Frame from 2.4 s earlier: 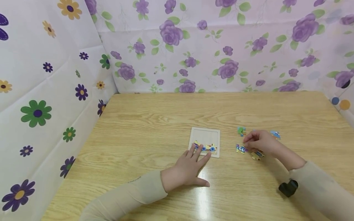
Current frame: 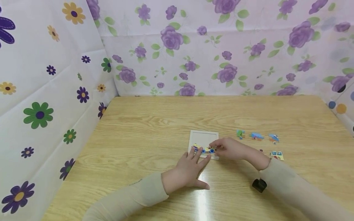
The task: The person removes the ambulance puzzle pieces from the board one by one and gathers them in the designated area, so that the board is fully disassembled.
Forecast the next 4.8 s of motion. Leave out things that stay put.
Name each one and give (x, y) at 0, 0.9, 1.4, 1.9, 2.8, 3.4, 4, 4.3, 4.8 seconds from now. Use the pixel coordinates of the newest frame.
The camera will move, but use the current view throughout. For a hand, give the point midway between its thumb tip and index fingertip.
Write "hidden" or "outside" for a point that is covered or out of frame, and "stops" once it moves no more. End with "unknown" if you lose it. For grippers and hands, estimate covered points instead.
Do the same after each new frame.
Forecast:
yellow puzzle piece with blue wheel and red mark: (212, 150) (213, 147) (227, 145) (250, 149) (283, 173) stops
right hand: (210, 148) (210, 144) (223, 141) (245, 145) (276, 164) (279, 168) (262, 155) (247, 152) (228, 147)

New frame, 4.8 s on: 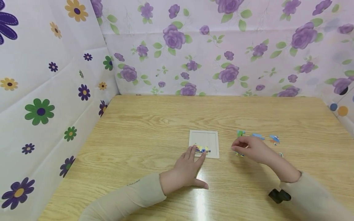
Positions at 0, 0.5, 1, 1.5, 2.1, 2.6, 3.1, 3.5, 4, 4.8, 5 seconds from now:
yellow puzzle piece with blue wheel and dark side tabs: (204, 150) (204, 150) (204, 150) (203, 150) (203, 150) (203, 150) (209, 146) (221, 150) (236, 155) (252, 171) (256, 172)
right hand: (229, 147) (213, 147) (205, 145) (204, 146) (203, 144) (201, 146) (208, 142) (220, 145) (233, 150) (248, 165) (250, 166)

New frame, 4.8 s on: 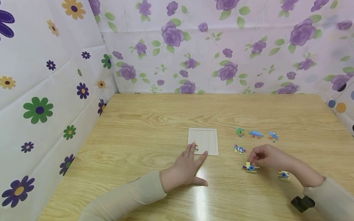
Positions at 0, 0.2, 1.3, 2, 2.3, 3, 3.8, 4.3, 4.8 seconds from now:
yellow puzzle piece with blue wheel and dark side tabs: (251, 168) (254, 169) (257, 170) (259, 170) (259, 170) (256, 169) stops
right hand: (246, 162) (249, 163) (252, 165) (254, 165) (254, 165) (240, 150) (209, 142) (196, 145) (195, 144)

